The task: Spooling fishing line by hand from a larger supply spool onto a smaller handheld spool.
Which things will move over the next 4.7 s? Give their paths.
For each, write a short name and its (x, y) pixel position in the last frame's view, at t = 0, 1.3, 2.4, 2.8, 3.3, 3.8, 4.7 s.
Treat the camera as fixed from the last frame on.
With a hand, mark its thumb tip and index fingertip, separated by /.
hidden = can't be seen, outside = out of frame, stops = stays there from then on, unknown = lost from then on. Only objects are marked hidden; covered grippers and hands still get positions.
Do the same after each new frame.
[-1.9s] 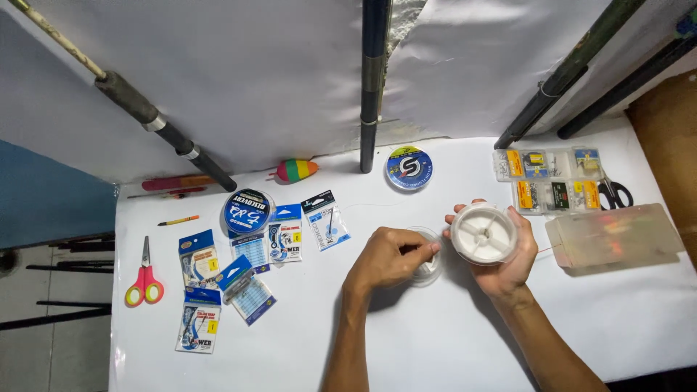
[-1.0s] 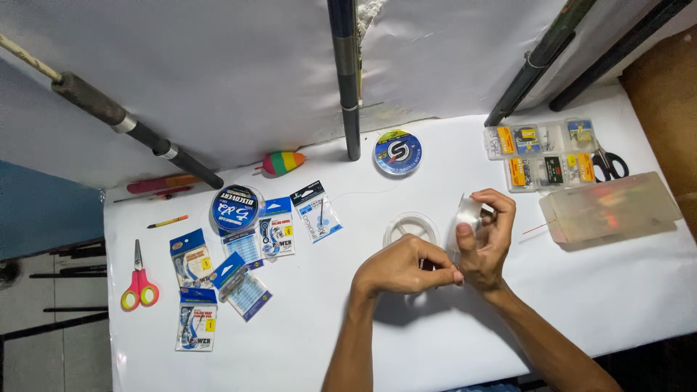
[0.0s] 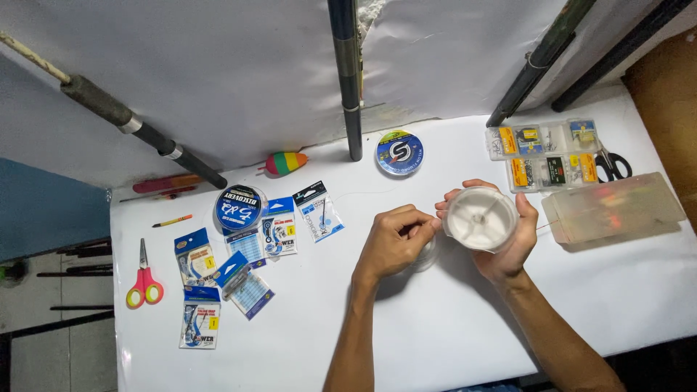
clear plastic spool of fishing line with a label: (480, 219) (454, 231) (461, 227) (470, 219) (477, 216) (474, 219) (451, 232)
left hand: (436, 223)/(438, 228) (432, 218)/(434, 222) (410, 207)/(409, 215) (414, 215)/(414, 223) (444, 256)/(447, 262) (457, 263)/(460, 266) (429, 224)/(432, 226)
right hand: (520, 195)/(465, 182) (437, 235)/(444, 200) (490, 201)/(443, 193) (502, 195)/(452, 189) (514, 202)/(473, 181) (468, 227)/(499, 191) (431, 239)/(436, 205)

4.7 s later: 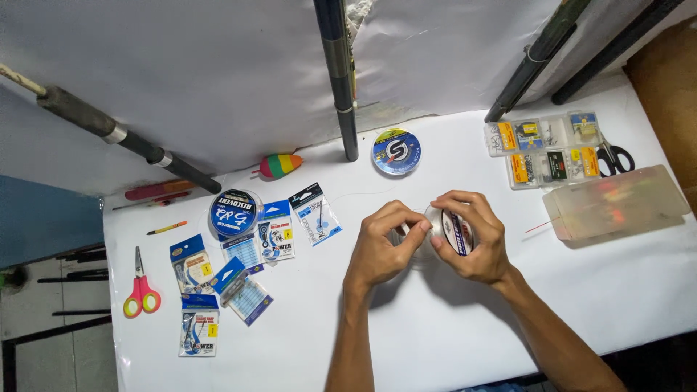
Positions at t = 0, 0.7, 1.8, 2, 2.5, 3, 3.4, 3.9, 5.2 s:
clear plastic spool of fishing line with a label: (450, 231) (459, 239) (472, 213) (472, 208) (475, 209) (446, 234) (461, 232) (478, 211) (465, 217)
left hand: (427, 224)/(430, 226) (425, 217)/(425, 220) (456, 258)/(459, 262) (456, 255)/(462, 252) (448, 234)/(450, 231) (428, 215)/(428, 214) (424, 215)/(426, 215) (439, 244)/(444, 244) (441, 233)/(446, 231)
right hand: (430, 238)/(435, 203) (479, 226)/(437, 204) (477, 220)/(501, 182) (463, 214)/(486, 182) (451, 209)/(468, 179) (435, 235)/(430, 207) (491, 214)/(446, 196) (509, 190)/(465, 177) (445, 218)/(460, 186)

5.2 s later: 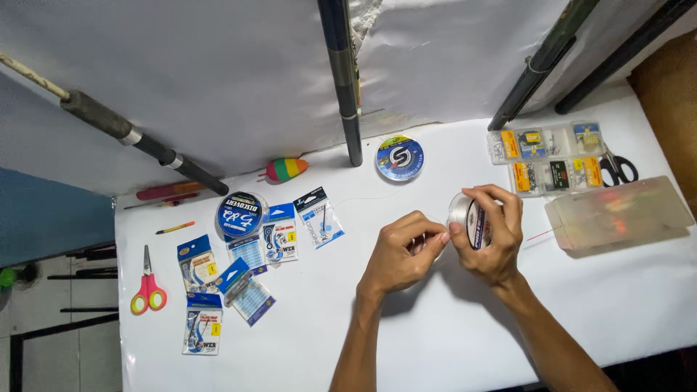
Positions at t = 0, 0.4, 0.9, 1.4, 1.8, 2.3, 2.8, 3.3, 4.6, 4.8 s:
clear plastic spool of fishing line with a label: (469, 221) (445, 247) (462, 233) (496, 214) (483, 219) (495, 212) (491, 215) (487, 215) (465, 242) (475, 235)
left hand: (445, 236)/(451, 235) (419, 216)/(422, 218) (438, 229)/(432, 210) (478, 253)/(442, 196) (471, 247)/(472, 236) (457, 266)/(457, 280) (453, 243)/(448, 223) (455, 234)/(456, 241) (432, 206)/(437, 215) (436, 211)/(440, 218)
right hand: (450, 222)/(465, 191) (430, 249)/(429, 218) (473, 226)/(454, 202) (534, 200)/(501, 179) (472, 237)/(497, 198) (517, 214)/(513, 187) (533, 204)/(504, 182) (527, 205)/(499, 182) (482, 241)/(463, 209) (515, 222)/(475, 200)

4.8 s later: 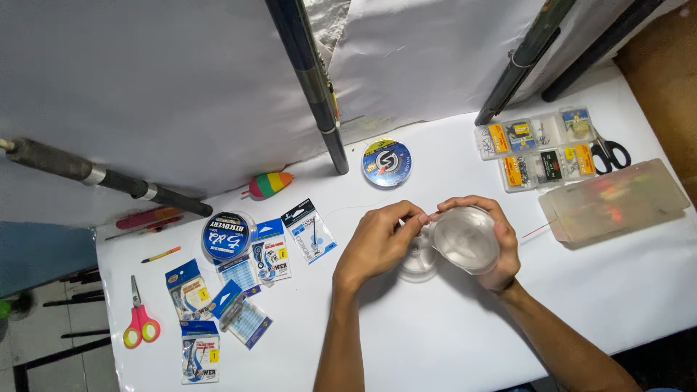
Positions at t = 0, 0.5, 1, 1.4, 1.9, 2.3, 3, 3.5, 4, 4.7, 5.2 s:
clear plastic spool of fishing line with a label: (465, 238) (476, 218) (458, 236) (454, 245) (466, 238) (472, 228) (473, 227) (473, 228) (457, 242) (452, 253) (455, 268)
left hand: (423, 219)/(427, 225) (437, 245)/(442, 249) (382, 194)/(388, 198) (377, 182)/(385, 185) (392, 197)/(394, 203) (405, 233)/(408, 238) (452, 276)/(440, 285) (464, 278)/(451, 285) (433, 238)/(433, 249) (438, 231)/(438, 238) (439, 230)/(440, 232)
right hand: (505, 223)/(463, 202) (511, 196)/(470, 183) (477, 212)/(438, 202) (468, 227)/(427, 214) (487, 217)/(437, 209) (505, 201)/(454, 192) (513, 219)/(479, 191) (489, 244)/(489, 207) (442, 267)/(459, 224) (437, 273)/(446, 230) (472, 292)/(451, 239)

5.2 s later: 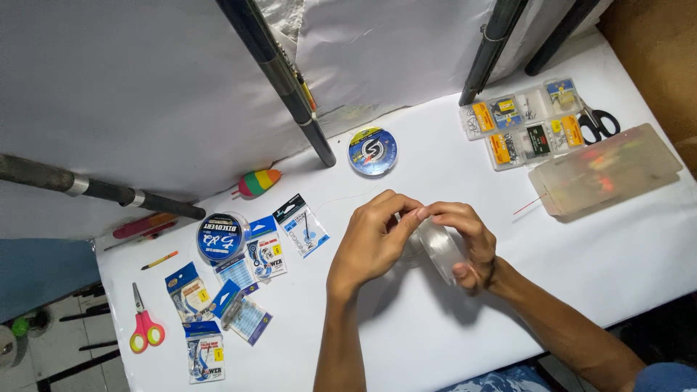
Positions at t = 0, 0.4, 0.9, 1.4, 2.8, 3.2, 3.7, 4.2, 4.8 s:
clear plastic spool of fishing line with a label: (441, 249) (452, 254) (484, 210) (459, 201) (431, 246) (449, 253) (472, 205) (457, 202) (435, 212)
left hand: (422, 212)/(425, 214) (423, 217)/(420, 217) (438, 226)/(438, 231) (453, 259)/(450, 268) (417, 214)/(421, 214) (420, 208)/(418, 212) (431, 227)/(435, 228) (441, 254)/(440, 263) (422, 247)/(426, 249)
right hand: (458, 272)/(437, 221) (494, 271)/(449, 228) (528, 202)/(483, 175) (503, 198)/(475, 168) (446, 270)/(437, 214) (490, 263)/(445, 217) (518, 202)/(480, 168) (485, 219)/(483, 170) (431, 234)/(449, 184)

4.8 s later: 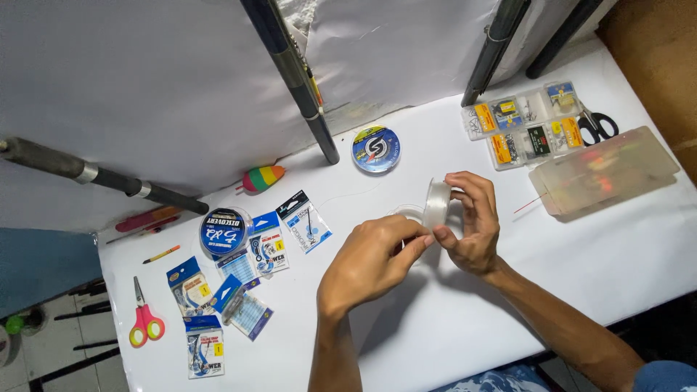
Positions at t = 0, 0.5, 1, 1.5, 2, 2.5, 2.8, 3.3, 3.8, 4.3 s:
clear plastic spool of fishing line with a label: (438, 207) (432, 232) (439, 238) (466, 220) (461, 197) (436, 205) (426, 218) (432, 246) (460, 225) (459, 195)
left hand: (426, 240)/(429, 243) (415, 214)/(423, 216) (413, 201)/(419, 204) (427, 211)/(430, 216) (443, 239)/(447, 246) (428, 250)/(428, 256) (412, 230)/(416, 232) (409, 213)/(411, 214) (419, 215)/(423, 216) (425, 240)/(431, 238)
right hand: (435, 229)/(452, 180) (438, 247)/(428, 198) (464, 245)/(440, 202) (508, 214)/(465, 180) (501, 195)/(474, 165) (430, 232)/(457, 184) (423, 248)/(438, 196) (443, 269)/(422, 222) (504, 223)/(464, 188) (500, 195)/(482, 171)

